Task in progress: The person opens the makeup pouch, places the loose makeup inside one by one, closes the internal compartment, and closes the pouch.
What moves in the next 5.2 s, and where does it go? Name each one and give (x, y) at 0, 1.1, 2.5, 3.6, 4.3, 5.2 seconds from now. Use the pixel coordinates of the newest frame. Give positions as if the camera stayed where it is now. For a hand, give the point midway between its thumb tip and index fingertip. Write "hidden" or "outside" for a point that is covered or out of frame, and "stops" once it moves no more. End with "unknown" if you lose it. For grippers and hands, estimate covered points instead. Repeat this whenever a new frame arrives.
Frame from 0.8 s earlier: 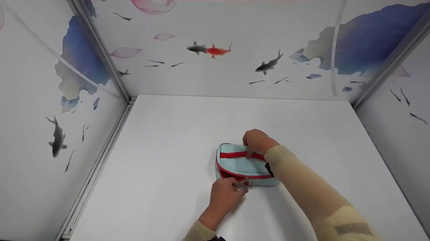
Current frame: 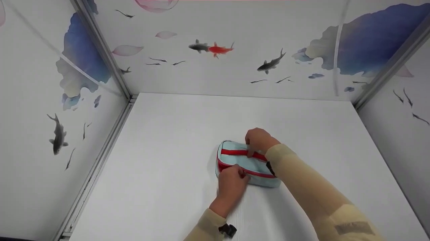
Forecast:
left hand: (250, 176) (242, 184) (232, 182) (222, 175) (217, 168) (213, 159)

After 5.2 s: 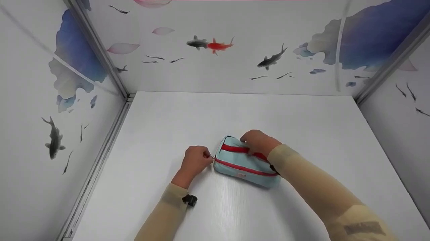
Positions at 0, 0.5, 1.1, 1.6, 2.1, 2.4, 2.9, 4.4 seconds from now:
left hand: (214, 158) (216, 154) (216, 151) (218, 147) (219, 144) (221, 141) (225, 138) (234, 138)

